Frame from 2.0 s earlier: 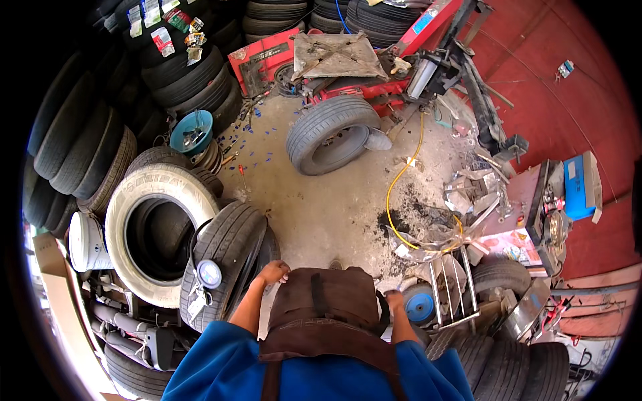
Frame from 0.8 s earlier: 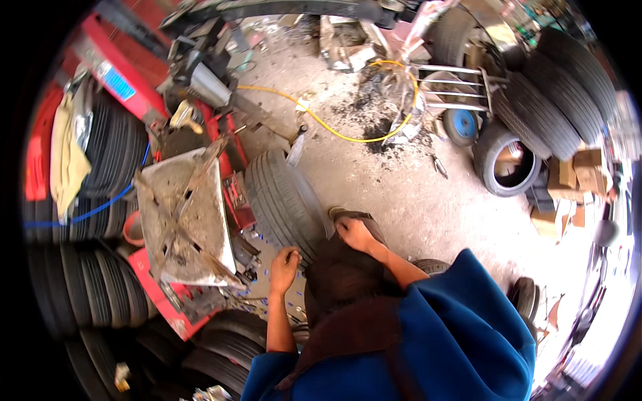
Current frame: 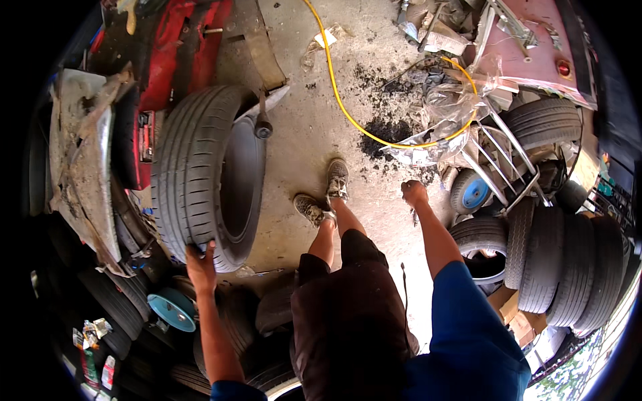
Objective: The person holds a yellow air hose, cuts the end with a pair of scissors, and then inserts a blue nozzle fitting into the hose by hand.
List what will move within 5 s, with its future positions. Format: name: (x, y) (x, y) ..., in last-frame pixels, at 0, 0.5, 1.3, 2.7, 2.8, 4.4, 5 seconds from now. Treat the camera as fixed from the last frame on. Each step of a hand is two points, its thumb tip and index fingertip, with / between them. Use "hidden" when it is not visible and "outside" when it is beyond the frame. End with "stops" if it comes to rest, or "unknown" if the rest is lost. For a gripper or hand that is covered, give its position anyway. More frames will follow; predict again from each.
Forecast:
long yellow air hose with grey coupler: (331, 72) (340, 102) (368, 102) outside outside (247, 54) hidden
short yellow hose with metal end fitting: (475, 108) (478, 113) (500, 150) (527, 195) (528, 197) (543, 196) (575, 180)
left hand: (211, 243)/(195, 249) (179, 265)/(178, 270) (222, 238)/(210, 239) unknown
right hand: (399, 184)/(401, 189) (370, 140)/(375, 134) (446, 184)/(453, 183) (586, 293)/(597, 271) (593, 301)/(605, 279) (578, 329)/(572, 312) (588, 338)/(583, 318)

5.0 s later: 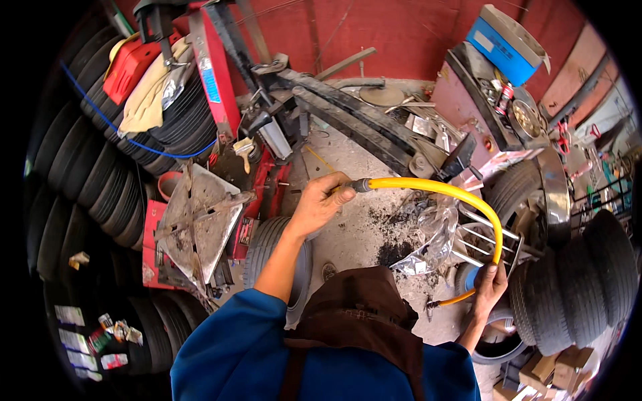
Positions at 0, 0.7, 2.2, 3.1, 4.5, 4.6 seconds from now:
long yellow air hose with grey coupler: (321, 160) (217, 351) (455, 255) (296, 236) (202, 232) (198, 233)
short yellow hose with metal end fitting: (488, 211) (150, 320) (373, 232) (386, 258) (270, 129) (264, 137)
left hand: (356, 191)/(348, 191) outside/(161, 397) (370, 245)/(361, 239) (244, 210)/(253, 217) (154, 266)/(153, 257) (150, 267)/(149, 258)
right hand: (493, 265)/(484, 261) (189, 325)/(210, 316) (513, 248)/(516, 238) (368, 253)/(373, 249) (270, 118)/(274, 131) (264, 128)/(270, 142)

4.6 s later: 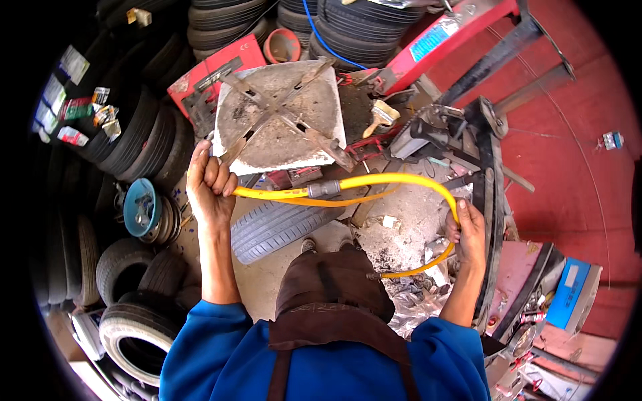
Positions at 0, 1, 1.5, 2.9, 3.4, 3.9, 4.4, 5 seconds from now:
long yellow air hose with grey coupler: (306, 203) (363, 215) (362, 220) (348, 228) (348, 225) (340, 232) (350, 225) (364, 219)
short yellow hose with metal end fitting: (450, 198) (422, 181) (378, 186) (431, 185) (436, 206) (398, 134) (418, 113) (441, 116)
left hand: (201, 151)/(211, 140) (327, 216)/(337, 220) (335, 192)/(350, 188) (374, 272)/(370, 260) (383, 276)/(376, 264) (235, 222)/(242, 224) (213, 178)/(230, 184) (225, 163)/(242, 171)
right hand: (463, 200)/(447, 206) (381, 234)/(375, 223) (377, 195)/(373, 182) (387, 258)/(383, 245) (394, 267)/(390, 251) (418, 143)/(409, 132) (438, 115)/(423, 132) (453, 106)/(447, 133)

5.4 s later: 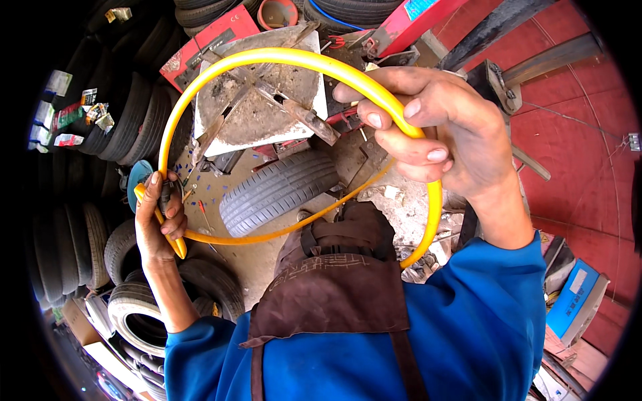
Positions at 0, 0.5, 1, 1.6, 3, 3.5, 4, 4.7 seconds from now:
long yellow air hose with grey coupler: (261, 239) (231, 239) (233, 184) (241, 169) (249, 233) (230, 212) (228, 160) (260, 155)
short yellow hose with metal end fitting: (366, 87) (365, 74) (431, 80) (451, 148) (475, 28) (435, 26) (415, 108) (454, 118)
left hand: (148, 176)/(169, 174) (121, 194)/(146, 185) (104, 210)/(113, 222) (99, 191)/(108, 196) (132, 179)/(145, 171) (104, 184)/(122, 194) (103, 171)/(109, 165) (79, 137)/(86, 113)
right hand: (412, 106)/(343, 105) (438, 112)/(392, 104) (482, 106)/(434, 92) (465, 165)/(458, 145) (512, 88)/(485, 46) (480, 86)/(457, 57) (446, 143)/(430, 110) (477, 146)/(444, 116)

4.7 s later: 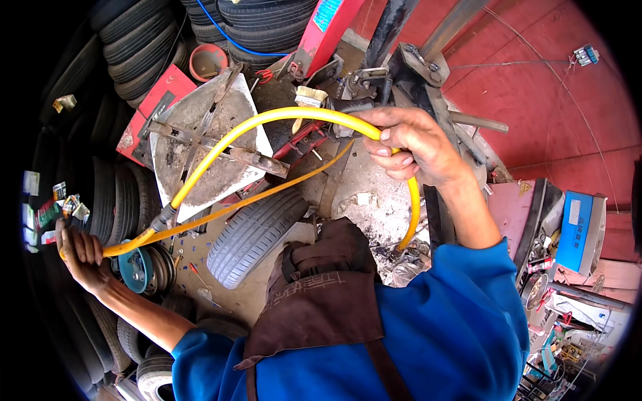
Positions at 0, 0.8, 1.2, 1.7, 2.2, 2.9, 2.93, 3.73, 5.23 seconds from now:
long yellow air hose with grey coupler: (201, 221) (266, 267) (251, 259) (267, 275) (275, 271) (269, 256) (269, 258) (247, 271) (246, 263)
short yellow hose with metal end fitting: (356, 123) (344, 78) (309, 74) (345, 108) (346, 117) (270, 215) (267, 219) (348, 220) (340, 217)
left hand: (65, 239)/(64, 218) (221, 226)/(245, 217) (223, 240)/(233, 222) (207, 259)/(224, 244) (206, 252)/(223, 247) (258, 264)/(260, 229) (257, 267)/(261, 231) (306, 304)/(299, 292) (308, 300)/(300, 275)
right hand: (388, 140)/(348, 125) (384, 107)/(339, 81) (382, 107)/(352, 84) (381, 128)/(350, 99) (371, 130)/(343, 104) (289, 214)/(266, 199) (290, 215)/(263, 202) (319, 287)/(303, 273) (319, 287)/(308, 272)

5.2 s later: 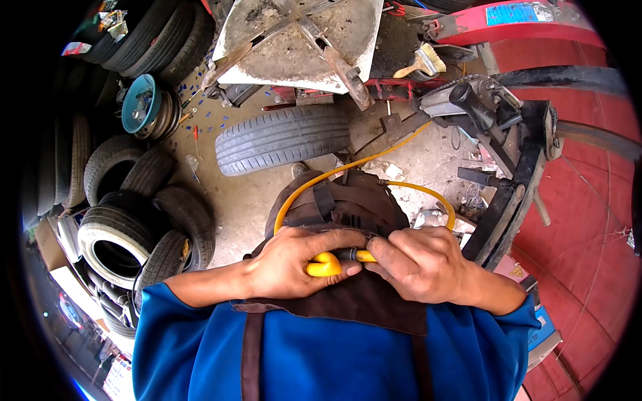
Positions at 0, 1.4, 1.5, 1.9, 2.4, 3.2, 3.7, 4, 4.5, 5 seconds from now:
long yellow air hose with grey coupler: (306, 185) (301, 184) (290, 187) (359, 174) (376, 192) (384, 123) (386, 76) (366, 79) (362, 72) (344, 72)
short yellow hose with metal end fitting: (450, 216) (430, 229) (445, 243) (450, 242) (619, 254) hidden (309, 10) (278, 15) (280, 26) (296, 2)
red-handled scissors: (400, 10) (400, 10) (400, 10) (400, 10) (400, 10) (400, 10) (400, 10) (400, 10) (398, 4) outside
left hand: (358, 274)/(366, 241) (338, 278)/(348, 255) (307, 263)/(307, 246) (313, 193)/(330, 178) (345, 124)/(367, 130) (357, 68)/(350, 78) (352, 70)/(346, 84) (322, 55)/(317, 74) (324, 59)/(316, 73) (328, 56)/(319, 72)
right hand: (374, 265)/(378, 244) (373, 276)/(382, 265) (436, 220)/(435, 215) (429, 178)/(427, 163) unknown

